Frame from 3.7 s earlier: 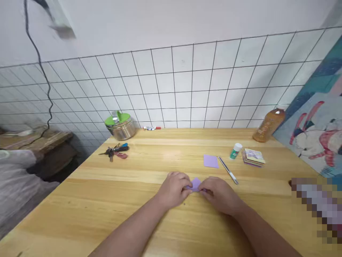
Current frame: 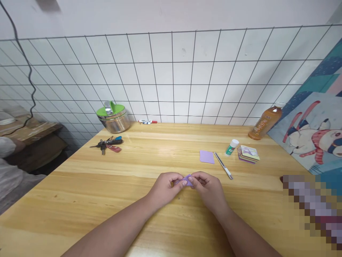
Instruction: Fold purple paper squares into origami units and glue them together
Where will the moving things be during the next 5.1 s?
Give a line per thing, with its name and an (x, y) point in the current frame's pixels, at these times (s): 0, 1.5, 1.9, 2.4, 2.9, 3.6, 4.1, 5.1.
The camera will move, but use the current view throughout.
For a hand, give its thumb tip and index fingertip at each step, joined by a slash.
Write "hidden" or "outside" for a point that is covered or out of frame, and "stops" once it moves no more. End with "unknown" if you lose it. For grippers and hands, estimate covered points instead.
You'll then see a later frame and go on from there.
folded purple paper: (188, 181) (191, 170) (191, 170) (185, 167) (191, 173) (198, 167) (191, 179) (189, 178)
left hand: (186, 182)/(187, 187) (186, 175)/(186, 186) (186, 175)/(186, 186) (180, 171)/(180, 181) (186, 178)/(186, 188) (178, 167)/(181, 174) (184, 182)/(181, 190) (185, 184)/(190, 186)
right hand: (189, 177)/(187, 180) (189, 175)/(189, 180) (194, 172)/(197, 179) (213, 164)/(212, 163) (191, 175)/(192, 179) (199, 170)/(199, 174) (191, 178)/(189, 175) (191, 183)/(190, 187)

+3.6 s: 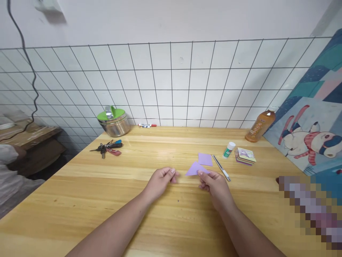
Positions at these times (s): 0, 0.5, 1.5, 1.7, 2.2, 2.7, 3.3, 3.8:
folded purple paper: (196, 169) (189, 182) (188, 180) (186, 179) (187, 180) (189, 181) (186, 181) (185, 181)
left hand: (177, 170)/(180, 176) (183, 184)/(180, 192) (183, 187)/(189, 189) (182, 186)/(187, 187) (179, 186)/(183, 185) (179, 195)/(187, 194) (184, 191)/(185, 191) (184, 188)/(183, 187)
right hand: (197, 172)/(198, 176) (190, 180)/(188, 177) (189, 185)/(189, 189) (190, 188)/(190, 193) (194, 188)/(191, 193) (196, 185)/(193, 188) (191, 183)/(190, 183) (190, 182)/(190, 182)

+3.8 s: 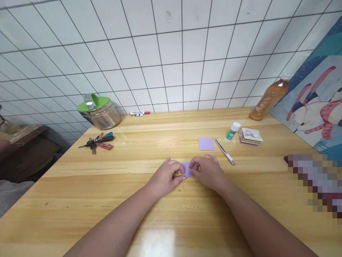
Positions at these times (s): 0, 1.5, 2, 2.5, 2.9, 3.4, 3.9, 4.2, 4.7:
left hand: (185, 177)/(184, 176) (182, 170)/(186, 170) (187, 175)/(187, 173) (186, 173)/(186, 171) (187, 175)/(187, 172) (187, 177)/(190, 175) (187, 177)/(191, 179) stops
right hand: (191, 170)/(191, 169) (191, 169)/(192, 169) (191, 169)/(192, 168) (191, 169)/(192, 168) (191, 169)/(192, 168) (191, 169)/(192, 168) (195, 170)/(197, 157) (195, 170)/(198, 155) (195, 165)/(195, 154)

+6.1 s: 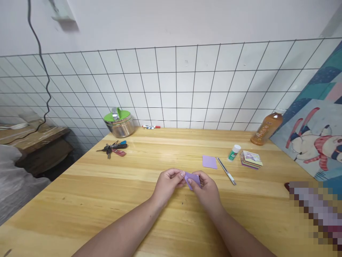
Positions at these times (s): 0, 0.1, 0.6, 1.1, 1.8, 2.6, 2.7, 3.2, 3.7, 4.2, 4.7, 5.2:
folded purple paper: (192, 181) (193, 181) (189, 182) (184, 183) (184, 187) (184, 190) (183, 189) (188, 189) (187, 192) (184, 190) (185, 187) (190, 196)
left hand: (186, 172)/(186, 175) (186, 173)/(188, 175) (185, 172)/(186, 176) (180, 169)/(184, 176) (180, 171)/(181, 178) (180, 175)/(180, 180) (180, 174)/(179, 179) (185, 176)/(187, 185) (187, 178)/(184, 185) (185, 175)/(183, 183) (184, 172)/(183, 179) (187, 177)/(185, 188)
right hand: (188, 178)/(190, 180) (189, 178)/(192, 180) (195, 178)/(188, 172) (192, 185)/(180, 177) (192, 188)/(179, 180) (191, 191)/(178, 183) (191, 190)/(179, 182) (188, 181)/(187, 188) (187, 183)/(187, 193) (186, 187)/(185, 193) (185, 189)/(186, 189) (185, 186)/(189, 196)

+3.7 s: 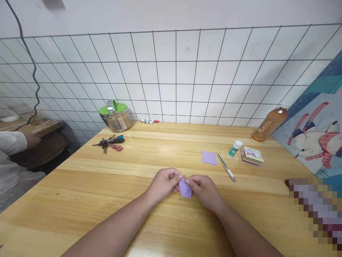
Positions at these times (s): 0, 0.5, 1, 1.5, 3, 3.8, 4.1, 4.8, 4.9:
folded purple paper: (185, 188) (182, 187) (183, 183) (187, 193) (192, 193) (191, 194) (190, 187) (189, 187) (186, 182)
left hand: (185, 175)/(182, 182) (183, 171)/(181, 179) (182, 168)/(181, 176) (185, 174)/(183, 185) (184, 181)/(181, 182) (186, 179)/(184, 184) (193, 184)/(189, 191) (193, 186)/(189, 192) (190, 181)/(188, 185)
right hand: (186, 180)/(185, 189) (183, 184)/(183, 189) (183, 186)/(184, 186) (183, 183)/(187, 193) (187, 189)/(190, 194) (186, 183)/(188, 188) (190, 176)/(187, 176) (191, 174)/(191, 178) (189, 177)/(191, 182)

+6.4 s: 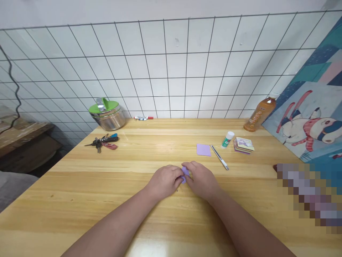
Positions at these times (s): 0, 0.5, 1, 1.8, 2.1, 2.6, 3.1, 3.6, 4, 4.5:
left hand: (181, 178)/(185, 179) (185, 185)/(186, 181) (181, 181)/(181, 182) (181, 180)/(181, 182) (182, 184)/(183, 180) (178, 178)/(180, 180) (176, 176)/(177, 177) (177, 175)/(175, 176) (177, 175)/(175, 176) (176, 176)/(169, 156)
right hand: (187, 174)/(183, 167) (189, 177)/(184, 174) (187, 184)/(183, 179) (189, 180)/(185, 179) (188, 180)/(185, 181) (188, 179)/(186, 178) (186, 178)/(186, 179) (185, 175)/(187, 178) (185, 175)/(187, 178) (186, 177)/(190, 176)

